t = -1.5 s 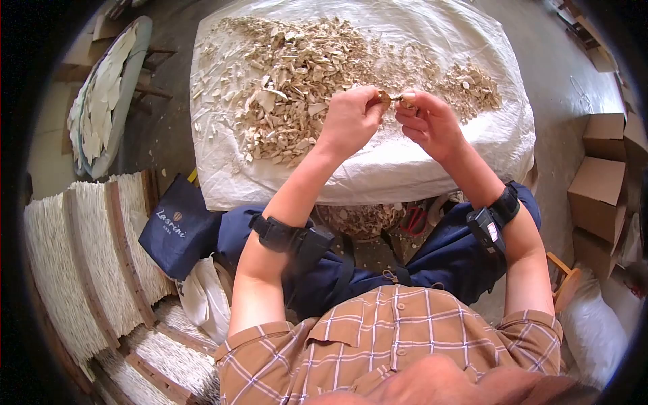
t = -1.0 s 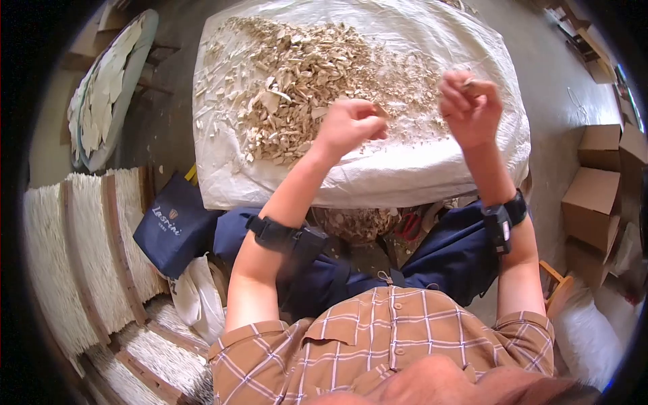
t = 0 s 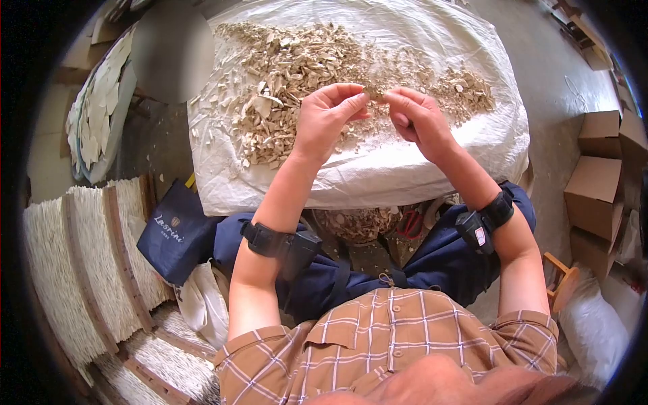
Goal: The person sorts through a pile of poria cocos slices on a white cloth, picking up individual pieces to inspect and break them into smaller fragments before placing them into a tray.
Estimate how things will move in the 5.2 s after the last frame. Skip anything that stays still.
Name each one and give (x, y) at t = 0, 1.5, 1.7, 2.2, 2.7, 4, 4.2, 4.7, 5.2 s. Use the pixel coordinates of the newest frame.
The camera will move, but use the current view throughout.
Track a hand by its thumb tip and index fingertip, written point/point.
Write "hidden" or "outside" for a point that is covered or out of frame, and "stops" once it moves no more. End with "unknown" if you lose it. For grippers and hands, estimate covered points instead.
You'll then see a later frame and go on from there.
small poria cocos slice: (374, 94) (381, 103) (383, 108) (374, 98) (380, 94) (381, 104) (389, 104) (394, 104) (383, 94)
handful of brown poria scraps: hidden hidden hidden (414, 113) (413, 118) hidden hidden (433, 113) (427, 124)
left hand: (360, 95)/(364, 90) (380, 107)/(380, 102) (381, 110)/(382, 109) (363, 95)/(368, 90) (372, 98)/(374, 89) (378, 105)/(378, 93) (379, 100)/(382, 89) (382, 99)/(391, 88) (374, 95)/(381, 79)
right hand: (388, 99)/(381, 105) (391, 104)/(392, 99) (392, 106)/(397, 108) (404, 99)/(392, 98) (398, 95)/(391, 101) (396, 106)/(392, 110) (403, 102)/(401, 107) (433, 94)/(436, 107) (418, 105)/(414, 113)

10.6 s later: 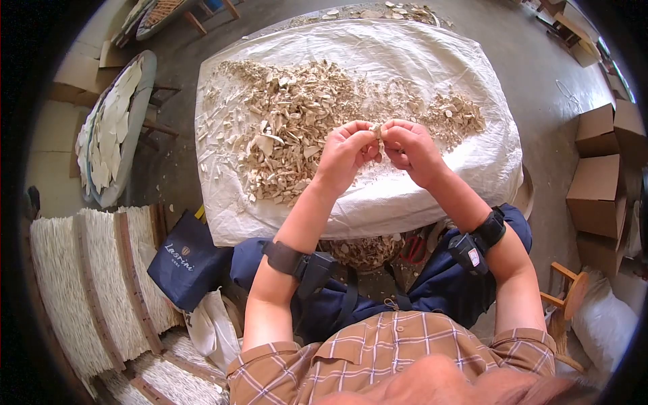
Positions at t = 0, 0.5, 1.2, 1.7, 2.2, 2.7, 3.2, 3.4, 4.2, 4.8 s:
small poria cocos slice: (378, 131) (380, 132) (381, 126) (387, 139) (386, 132) (406, 127) (423, 123) (425, 122) (428, 122) (430, 122)
handful of brown poria scraps: hidden hidden hidden (413, 154) (415, 150) (417, 145) hidden hidden hidden (441, 143)
left hand: (373, 130)/(376, 128) (378, 134)/(379, 145) (376, 129)/(382, 141) (375, 137)/(377, 146) (383, 132)/(382, 146) (365, 120)/(374, 122) (420, 116)/(417, 131) (423, 116)/(419, 133) (422, 112)/(418, 130) (425, 113)/(427, 132)
right hand: (387, 133)/(383, 136) (386, 138)/(384, 143) (387, 133)/(387, 148) (397, 137)/(405, 150) (390, 139)/(397, 151) (409, 126)/(416, 143) (426, 126)/(421, 134) (425, 124)/(421, 135) (426, 119)/(419, 130) (435, 123)/(439, 137)

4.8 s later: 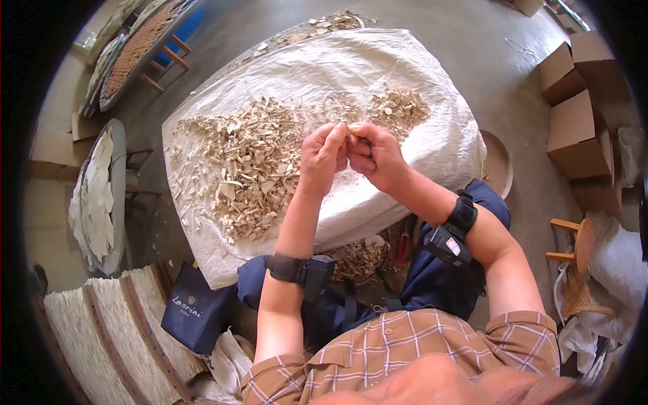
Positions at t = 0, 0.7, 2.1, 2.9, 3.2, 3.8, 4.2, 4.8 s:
small poria cocos slice: (349, 132) (345, 120) (330, 167) (332, 150) (332, 143) (325, 156) (326, 149) hidden
handful of brown poria scraps: (367, 148) hidden hidden hidden hidden hidden hidden (384, 123)
left hand: (341, 125)/(348, 142) (337, 122)/(347, 119) (326, 171)/(328, 161) (311, 156)/(310, 152) (328, 147)/(331, 155) (311, 141)/(323, 153) (313, 137)/(321, 145) (319, 134)/(325, 121)
right hand: (356, 130)/(362, 142) (354, 118)/(355, 130) (336, 168)/(335, 181) (336, 166)/(336, 168) (336, 148)/(334, 154) (334, 153)/(340, 166) (337, 142)/(332, 156) (385, 105)/(376, 118)

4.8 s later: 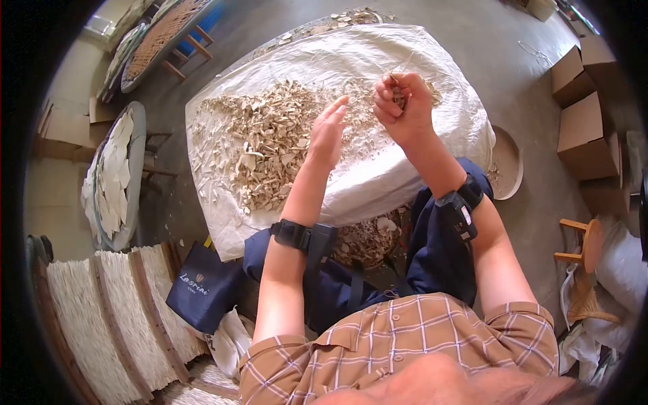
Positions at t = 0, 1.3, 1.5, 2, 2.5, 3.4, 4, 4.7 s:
handful of brown poria scraps: (398, 96) (497, 171) (497, 171) hidden hidden hidden hidden hidden
left hand: (340, 105)/(346, 96) (320, 127)/(335, 125) (318, 129)/(329, 125) (292, 142)/(294, 127) (267, 134)/(272, 121) (243, 124)/(250, 112) (247, 121)/(253, 110) (281, 128)/(293, 121)
right hand: (398, 75)/(390, 84) (534, 180)/(527, 178) (546, 168)/(546, 165) (485, 17)/outside (353, 140)/(345, 136) (344, 118)/(332, 123) (332, 118)/(329, 116) (321, 105)/(322, 109)

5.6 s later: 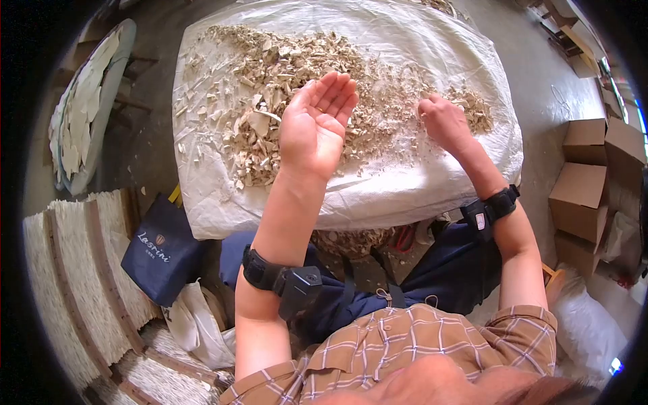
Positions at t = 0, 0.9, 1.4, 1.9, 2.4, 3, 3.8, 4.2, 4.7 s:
tiny brown poria crumbs: (322, 109) (324, 107) (324, 112) (336, 116) (364, 126) (367, 125) (371, 125) (293, 104) (273, 100)
left hand: (310, 83)/(335, 77) (312, 81)/(337, 74) (314, 84)/(338, 77) (323, 86)/(349, 82) (353, 100)/(375, 101) unknown
right hand: (422, 115)/(419, 113) (399, 117)/(399, 116) (392, 116)/(394, 117) (385, 127)/(388, 126) (394, 108)/(392, 104) (431, 127)/(432, 126) (399, 105)/(394, 101) (372, 120)/(366, 119) (398, 110)/(400, 110)

